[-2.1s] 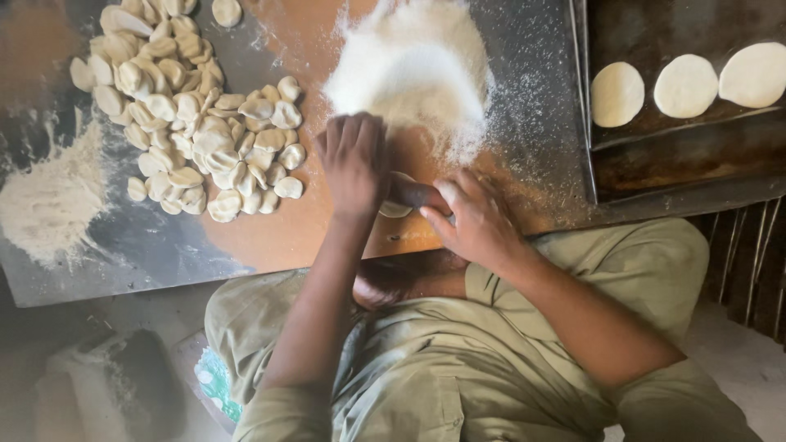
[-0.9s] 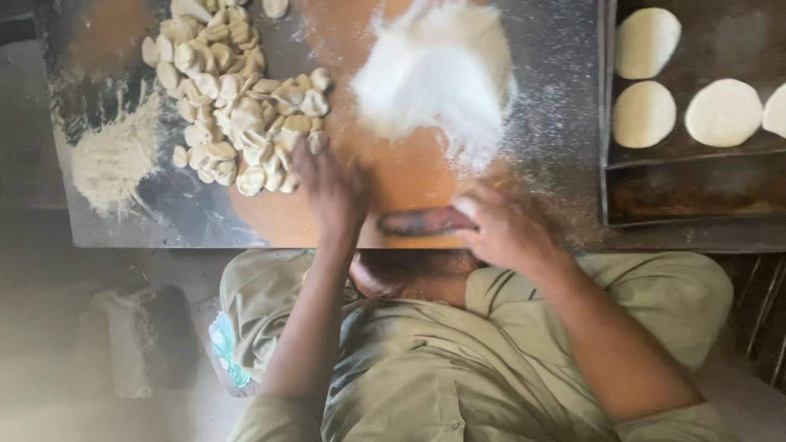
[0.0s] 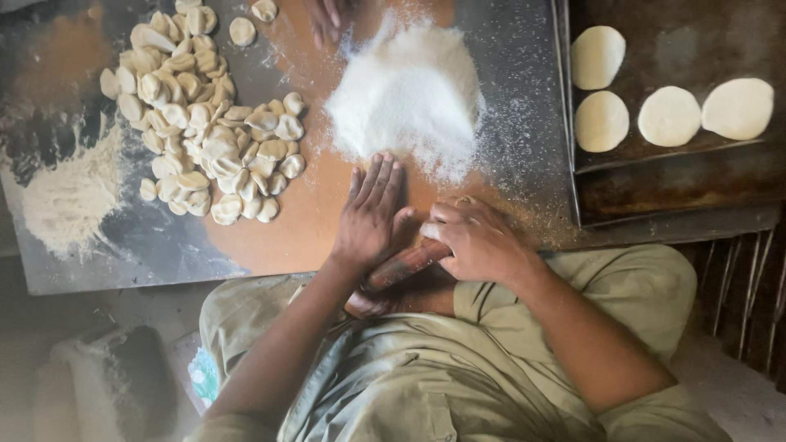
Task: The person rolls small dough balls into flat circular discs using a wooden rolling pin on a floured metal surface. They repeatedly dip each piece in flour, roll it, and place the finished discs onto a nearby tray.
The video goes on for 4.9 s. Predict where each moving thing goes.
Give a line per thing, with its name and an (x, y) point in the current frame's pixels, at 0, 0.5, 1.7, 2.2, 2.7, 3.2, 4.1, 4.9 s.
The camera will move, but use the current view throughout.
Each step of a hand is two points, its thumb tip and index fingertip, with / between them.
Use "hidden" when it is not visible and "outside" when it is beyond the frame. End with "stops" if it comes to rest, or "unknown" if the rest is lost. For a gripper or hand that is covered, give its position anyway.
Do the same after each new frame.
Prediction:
wooden rolling pin: (415, 259) (421, 249) (445, 240) (429, 225) (444, 181) (420, 259) (416, 206) (411, 260)
dough piece: hidden (402, 215) (642, 37) (664, 48) stops
dough piece: hidden hidden hidden hidden (231, 201) (291, 206) (407, 217) (446, 157)
left hand: (407, 204)/(391, 162) (393, 240)/(389, 199) (638, 63)/(640, 46) (316, 185)/(285, 164) (238, 192)/(231, 188) (403, 181)/(413, 156) (391, 133)/(360, 93) (463, 159)/(460, 158)
right hand: (446, 261)/(426, 235) (431, 265)/(437, 237) (457, 243)/(446, 221) (449, 238)/(447, 203) (459, 206)/(472, 170) (448, 273)/(433, 240) (428, 213)/(444, 187) (442, 255)/(431, 233)

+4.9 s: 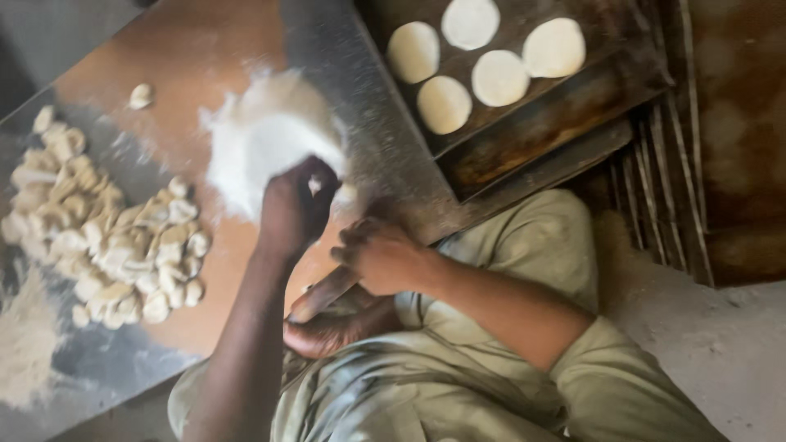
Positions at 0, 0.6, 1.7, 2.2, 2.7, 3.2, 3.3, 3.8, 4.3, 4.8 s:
wooden rolling pin: (332, 287) hidden (341, 262) (345, 279) (319, 224) (330, 274) (322, 267) (315, 264) (322, 282) (333, 273)
dough piece: (316, 185) outside stops
dough piece: hidden hidden (306, 191) (297, 188) (295, 245) (295, 245) (295, 245) (295, 245) (364, 21) hidden
left hand: (335, 180)/(330, 180) (417, 181)/(410, 145) (305, 192)/(298, 172) (316, 211)/(311, 183) (251, 173)/(231, 157) (288, 239)/(279, 238) (277, 238)/(267, 240) (271, 243)/(270, 233) (350, 54)/(351, 47) (293, 236)/(278, 220)
right hand: (361, 272)/(342, 255) (360, 269)/(352, 254) (368, 270)/(349, 242) (376, 272)/(352, 252) (330, 232)/(330, 206) (362, 277)/(344, 253) (350, 267)/(334, 242) (336, 276)/(330, 244) (352, 280)/(334, 260) (362, 279)/(354, 259)

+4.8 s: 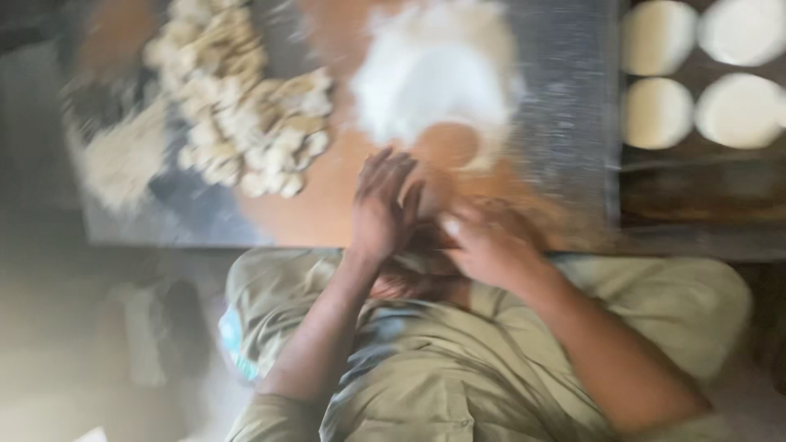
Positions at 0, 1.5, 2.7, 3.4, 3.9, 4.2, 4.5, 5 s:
wooden rolling pin: (430, 236) (431, 239) (422, 237) (437, 229) (447, 135) (430, 241) (431, 248) (434, 224)
dough piece: hidden hidden (462, 117) outside stops
dough piece: hidden hidden hidden hidden (239, 179) (372, 157) (384, 172) (404, 198)
left hand: (415, 185)/(409, 163) (427, 193)/(415, 146) (478, 124)/(479, 121) (431, 178)/(426, 151) (271, 164)/(267, 157) (365, 171)/(377, 154) (419, 201)/(409, 151) (421, 195)/(398, 144)
right hand: (455, 255)/(456, 232) (452, 253)/(450, 220) (456, 241)/(446, 210) (463, 241)/(450, 209) (472, 171)/(479, 129) (464, 249)/(453, 214) (469, 251)/(455, 224) (445, 241)/(457, 210)

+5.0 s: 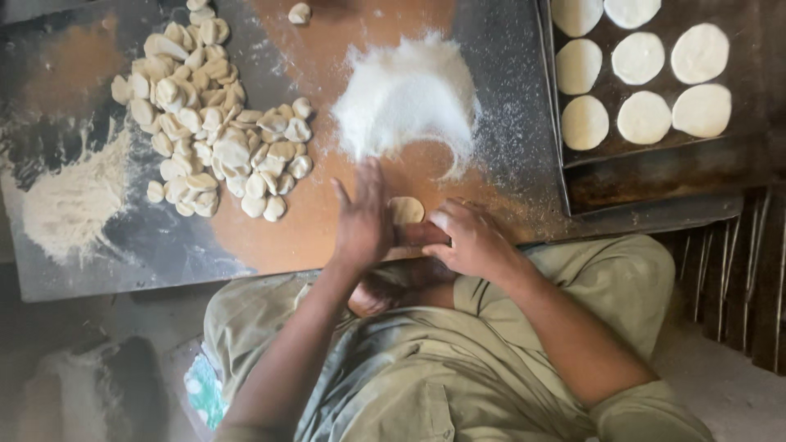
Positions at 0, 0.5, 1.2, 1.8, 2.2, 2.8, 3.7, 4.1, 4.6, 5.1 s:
wooden rolling pin: (415, 235) (422, 230) (407, 191) (425, 216) (422, 224) (418, 222) stops
dough piece: (405, 211) (405, 211) (405, 211) (419, 190) (543, 114) (516, 115) hidden hidden hidden hidden
left hand: (399, 210)/(375, 166) (393, 204)/(400, 178) (363, 132)/(359, 129) (409, 186)/(406, 177) (438, 218)/(425, 193) (434, 222)/(419, 199) (432, 222)/(417, 203) (436, 219)/(424, 199) stops
right hand: (427, 248)/(434, 219) (436, 245)/(442, 213) (417, 209)/(428, 184) (439, 230)/(448, 190) (593, 87)/(593, 63) (522, 122)/(523, 112) unknown

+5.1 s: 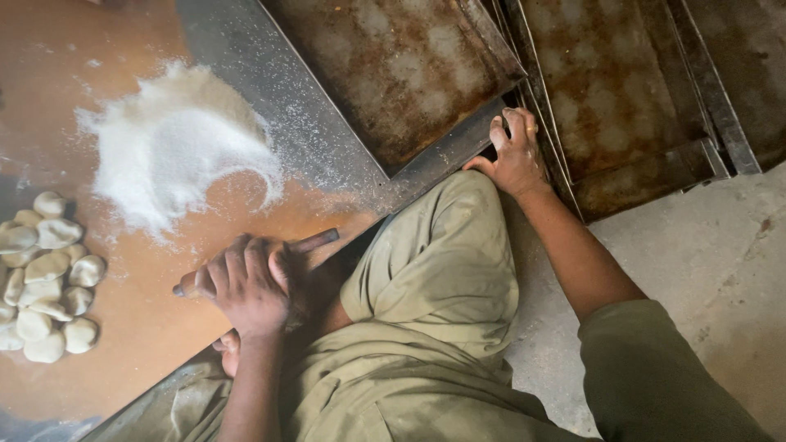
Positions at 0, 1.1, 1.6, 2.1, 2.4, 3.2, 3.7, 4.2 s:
left hand: (276, 250)/(258, 241) (276, 243)/(258, 237) (276, 248)/(256, 240) (274, 249)/(255, 241) (275, 246)/(255, 239) (276, 246)/(255, 238) (273, 246)/(252, 239) (35, 327)/(7, 328)
right hand: (455, 166)/(489, 110) (577, 110)/(540, 102) (571, 106)/(537, 88) (567, 114)/(514, 102) (562, 114)/(508, 117) (556, 89)/(526, 75) (487, 273)/(504, 270) (285, 272)/(262, 238)

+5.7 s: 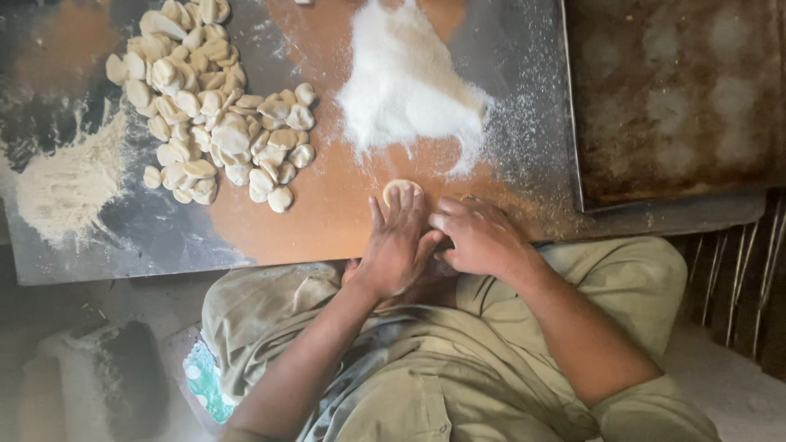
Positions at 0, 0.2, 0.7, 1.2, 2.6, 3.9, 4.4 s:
wooden rolling pin: (436, 243) (415, 211) (424, 224) (396, 214) (394, 255) (422, 254) (419, 229)
dough piece: (400, 193) (407, 192) (407, 192) (407, 192) (642, 179) (607, 177) (607, 177)
left hand: (427, 222)/(411, 178) (388, 175)/(361, 131) (398, 182)/(395, 165) (364, 163)/(358, 167) (597, 224)/(606, 194) (424, 192)/(411, 150) (397, 205)/(387, 171)
right hand: (443, 253)/(438, 226) (430, 224)/(436, 195) (445, 242)/(442, 207) (416, 232)/(424, 204) (416, 257)/(410, 232) (451, 253)/(434, 230) (436, 244)/(441, 215)

